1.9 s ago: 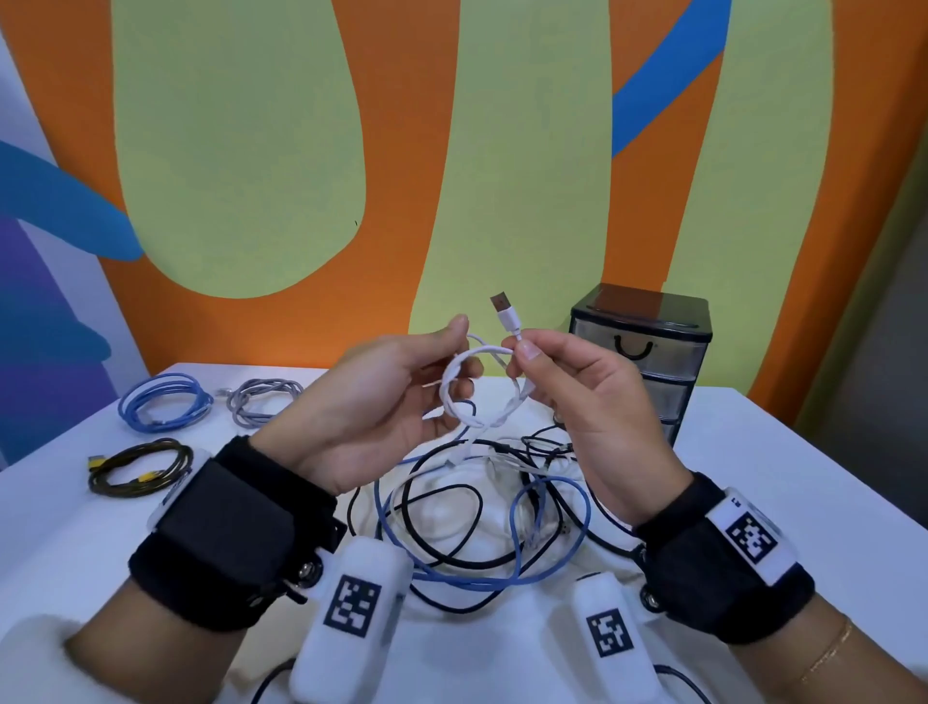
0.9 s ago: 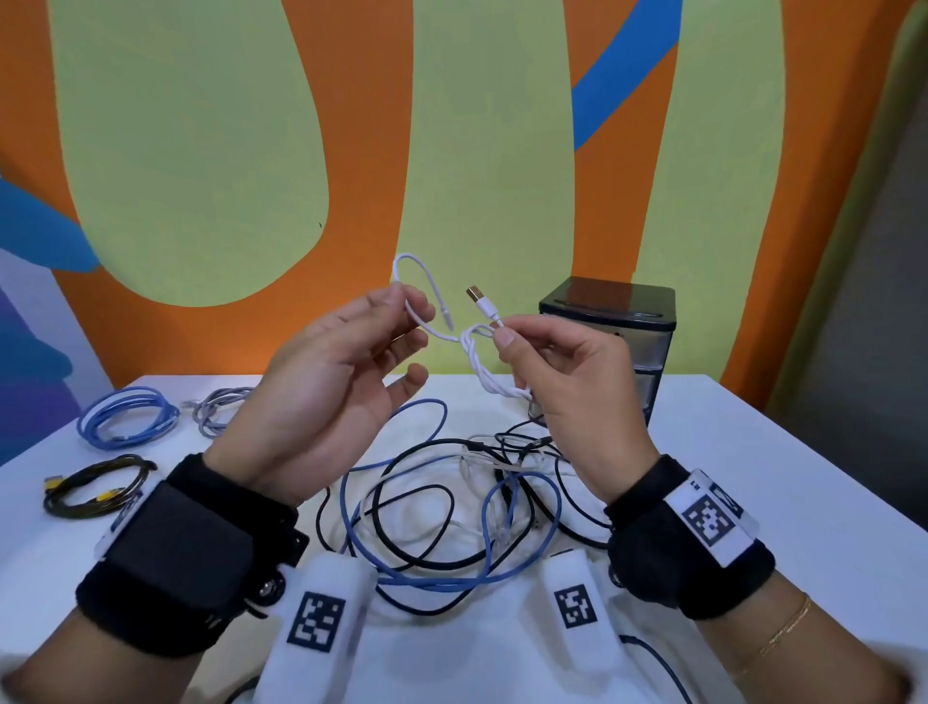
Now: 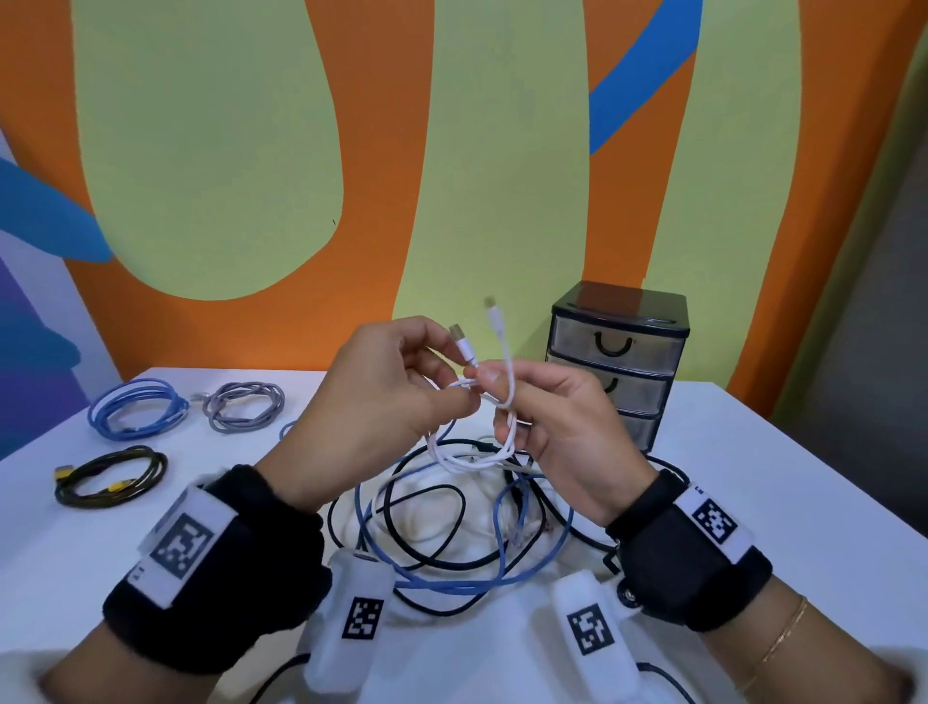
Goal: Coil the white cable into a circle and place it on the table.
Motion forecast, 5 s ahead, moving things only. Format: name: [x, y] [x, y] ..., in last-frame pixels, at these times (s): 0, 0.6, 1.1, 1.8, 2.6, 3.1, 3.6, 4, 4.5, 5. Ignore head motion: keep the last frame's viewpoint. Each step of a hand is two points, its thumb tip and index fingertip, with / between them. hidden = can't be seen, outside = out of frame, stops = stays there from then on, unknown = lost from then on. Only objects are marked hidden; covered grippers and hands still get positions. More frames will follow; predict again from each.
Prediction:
white USB cable: [478, 406] [465, 412] [457, 395] [440, 406] [461, 405] [481, 416] [457, 390] [459, 394] [444, 380] [474, 391]
left hand: [478, 400]/[468, 371] [479, 387]/[472, 375] [465, 357]/[469, 352] [444, 367]/[450, 368] [460, 370]/[461, 370] [478, 384]/[475, 387] [453, 356]/[452, 352] [455, 370]/[457, 373] [434, 349]/[430, 350] [456, 376]/[442, 374]
right hand: [493, 379]/[470, 383] [475, 414]/[473, 399] [493, 382]/[472, 391] [488, 391]/[467, 395] [481, 399]/[473, 382] [494, 430]/[477, 397] [483, 391]/[473, 400] [489, 404]/[477, 415] [489, 390]/[466, 389] [480, 392]/[506, 380]

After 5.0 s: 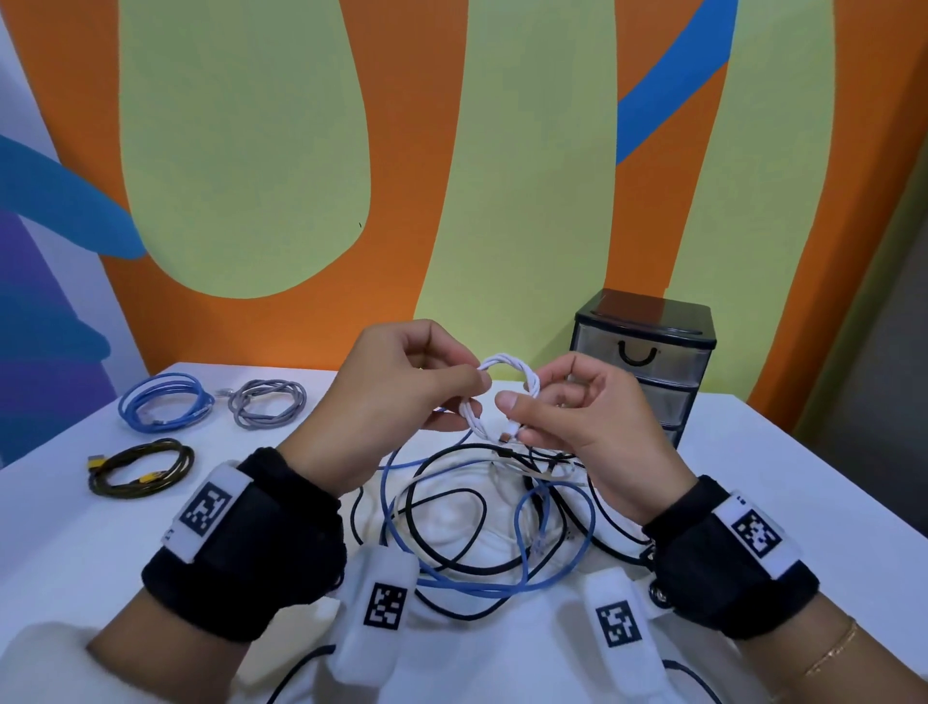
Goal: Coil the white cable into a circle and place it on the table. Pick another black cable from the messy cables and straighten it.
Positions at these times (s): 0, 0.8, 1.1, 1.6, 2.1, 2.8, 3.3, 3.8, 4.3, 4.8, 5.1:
white USB cable: [500, 396] [506, 392] [512, 402] [464, 387] [230, 454] hidden hidden hidden hidden [221, 470] [221, 470]
black braided cable: [486, 515] [486, 515] [486, 515] [486, 515] [486, 515] [503, 414] [502, 404] [518, 309] [437, 285] [533, 335] [521, 324]
off-white USB cable: [500, 485] [500, 485] [500, 485] [500, 485] [500, 485] [510, 382] [530, 408] [498, 465] stops
long blue network cable: [487, 525] [487, 525] [487, 525] [487, 525] [487, 525] [500, 532] [526, 509] [479, 515] stops
left hand: [483, 381]/[468, 379] [483, 382]/[472, 376] [494, 380]/[483, 376] [445, 357]/[439, 353] [220, 419]/[216, 428] [490, 369]/[475, 349] [489, 341]/[475, 359] [465, 322]/[453, 355] [255, 237]/[273, 276] [518, 353]/[531, 316] [480, 308]/[479, 334]
right hand: [507, 398]/[532, 386] [521, 397]/[515, 364] [522, 414]/[516, 360] [498, 398]/[501, 359] [512, 495]/[496, 460] [550, 367]/[545, 352] [529, 387]/[536, 356] [607, 328]/[595, 342] [615, 328]/[601, 369] [540, 363]/[529, 403] [537, 367]/[528, 409]

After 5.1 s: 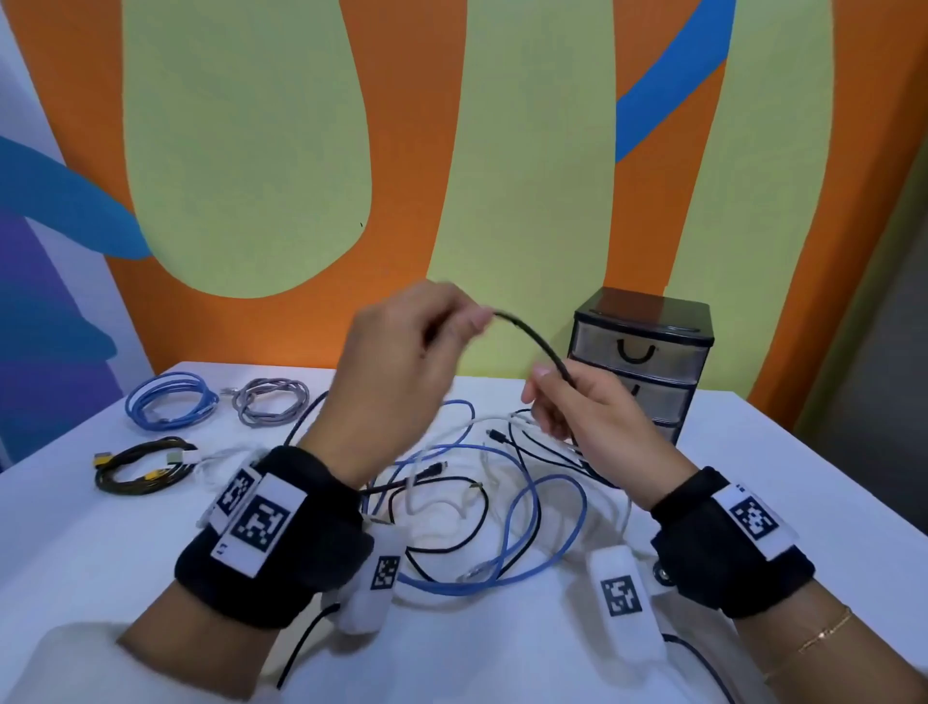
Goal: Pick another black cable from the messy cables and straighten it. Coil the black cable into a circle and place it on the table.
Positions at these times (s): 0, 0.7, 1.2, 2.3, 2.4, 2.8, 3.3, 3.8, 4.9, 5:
black braided cable: [519, 322] [419, 241] [460, 276] [520, 346] [529, 335] [576, 388] [525, 394] [535, 382] [533, 359] [532, 357]
left hand: [479, 307]/[478, 332] [276, 230]/[303, 261] [381, 240]/[398, 266] [448, 307]/[447, 309] [452, 318]/[457, 330] [560, 443]/[527, 455] [466, 340]/[475, 321] [494, 347]/[525, 352] [508, 337]/[517, 324] [500, 329]/[507, 315]
right hand: [536, 365]/[527, 406] [542, 367]/[530, 384] [554, 338]/[530, 367] [557, 347]/[545, 384] [570, 334]/[533, 355] [581, 322]/[558, 302] [537, 366]/[515, 395] [568, 330]/[565, 364] [572, 332]/[552, 371] [580, 326]/[557, 370]

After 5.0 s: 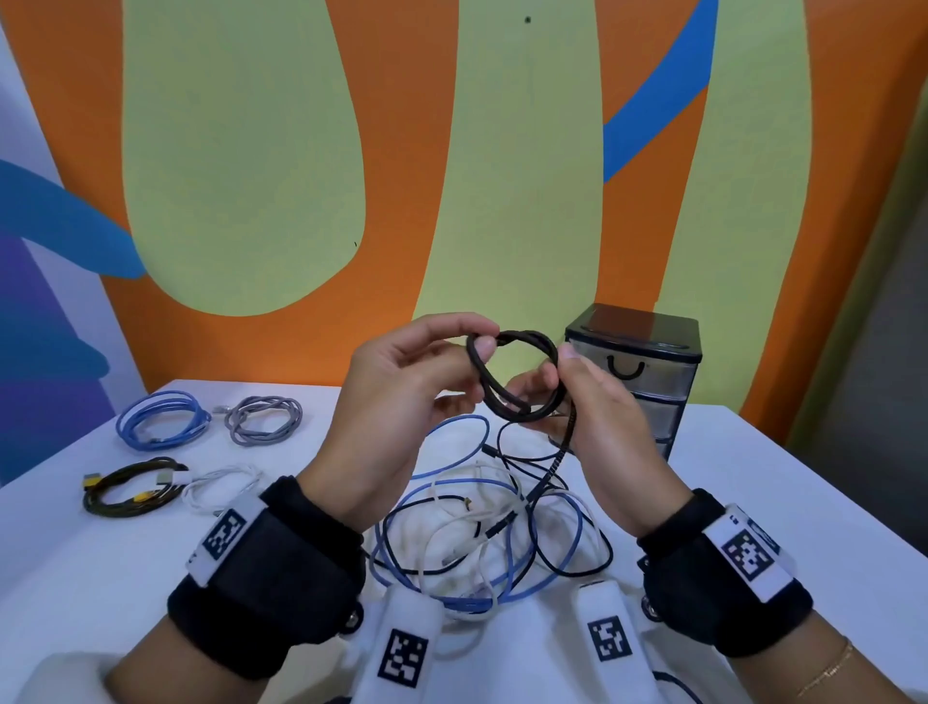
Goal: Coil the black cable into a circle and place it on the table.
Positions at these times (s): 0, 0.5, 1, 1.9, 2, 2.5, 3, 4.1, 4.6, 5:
black braided cable: [519, 377] [524, 372] [549, 355] [517, 372] [514, 374] [505, 373] [505, 369] [557, 389] [573, 390] [537, 397]
left hand: [489, 349]/[495, 335] [445, 342]/[476, 325] [445, 347]/[467, 336] [487, 387]/[480, 327] [506, 378]/[473, 321] [504, 372]/[512, 400] [459, 321]/[475, 348] [515, 386]/[526, 367] [549, 422]/[559, 422] [557, 425]/[512, 367]
right hand: [568, 345]/[546, 389] [576, 343]/[556, 388] [604, 327]/[582, 365] [553, 346]/[542, 397] [553, 348]/[540, 395] [547, 355]/[519, 395] [547, 367]/[521, 400] [585, 339]/[547, 338] [590, 349]/[558, 350] [537, 365]/[499, 350]

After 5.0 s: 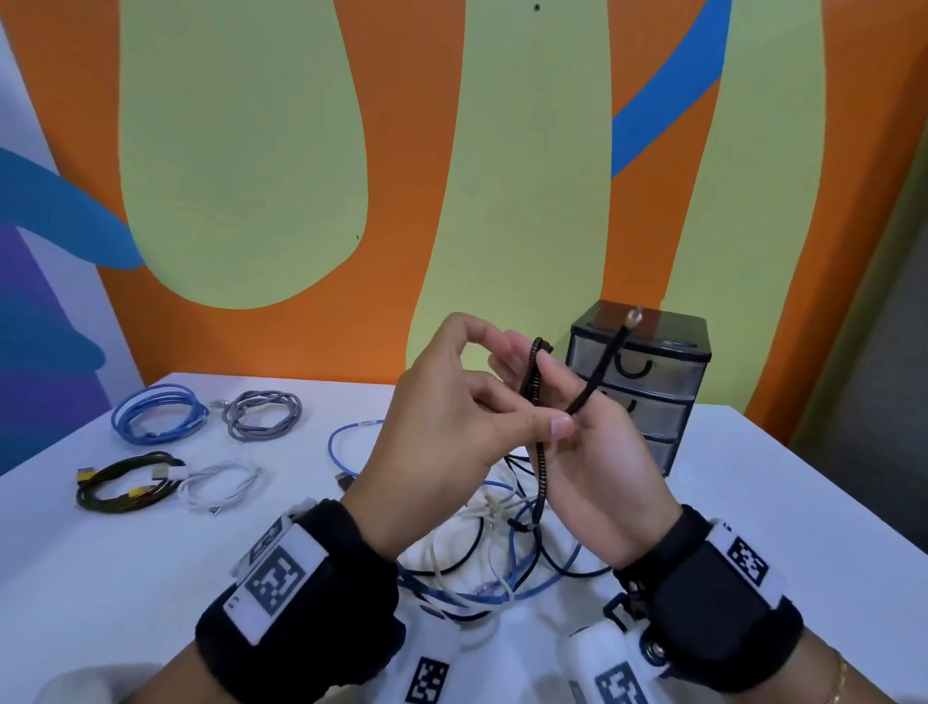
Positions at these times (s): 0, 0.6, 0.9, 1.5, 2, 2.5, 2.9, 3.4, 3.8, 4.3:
black braided cable: [544, 395] [510, 367] [498, 348] [478, 360] [465, 387] [471, 384] [460, 351] [475, 372] [495, 370] [486, 368]
left hand: [566, 425]/[519, 364] [525, 379]/[513, 389] [494, 348]/[491, 352] [457, 354]/[442, 340] [436, 376]/[452, 400] [469, 357]/[459, 386] [420, 303]/[438, 336] [440, 316]/[469, 340] [458, 317]/[487, 329] [442, 314]/[464, 349]
right hand: [544, 362]/[505, 346] [578, 344]/[522, 353] [536, 360]/[493, 386] [517, 374]/[496, 390] [499, 391]/[483, 404] [519, 377]/[499, 399] [510, 391]/[492, 418] [532, 387]/[515, 393] [514, 406]/[523, 378] [505, 413]/[490, 403]

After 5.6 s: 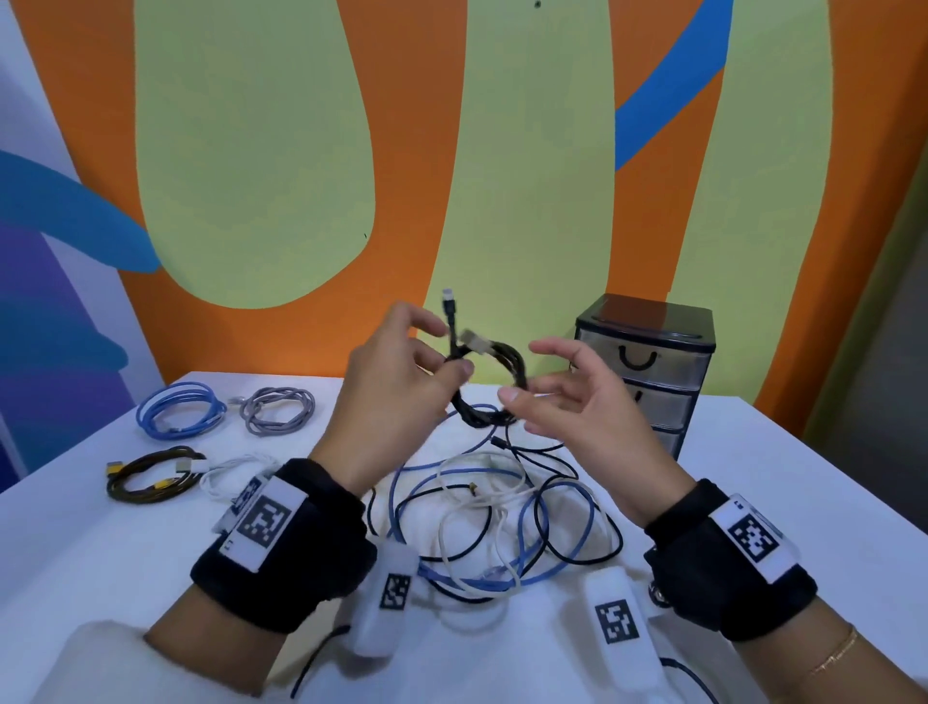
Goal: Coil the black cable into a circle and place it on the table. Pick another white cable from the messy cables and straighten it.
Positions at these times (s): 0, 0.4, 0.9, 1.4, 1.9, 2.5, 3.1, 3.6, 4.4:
black braided cable: [486, 382] [359, 350] [378, 401] stops
off-white USB cable: [481, 523] [481, 523] [545, 476] [619, 415] [600, 414] [552, 375] [494, 304] [453, 327] [489, 311]
long blue network cable: [490, 517] [490, 517] [490, 517] [490, 517] [490, 517] [490, 517] [427, 489] [441, 490] [457, 496]
left hand: [467, 357]/[447, 335] [339, 335]/[327, 330] [362, 381]/[348, 387] [519, 409]/[499, 424] [553, 452]/[548, 454] [428, 296]/[438, 312] [288, 263]/[313, 294] [328, 243]/[347, 273] [360, 243]/[382, 235]
right hand: [507, 390]/[527, 349] [494, 510]/[491, 484] [552, 483]/[536, 484] [578, 387]/[567, 361] [554, 367]/[552, 353] [595, 339]/[575, 348] [695, 306]/[676, 290] [554, 384]/[530, 351] [561, 372]/[564, 389]

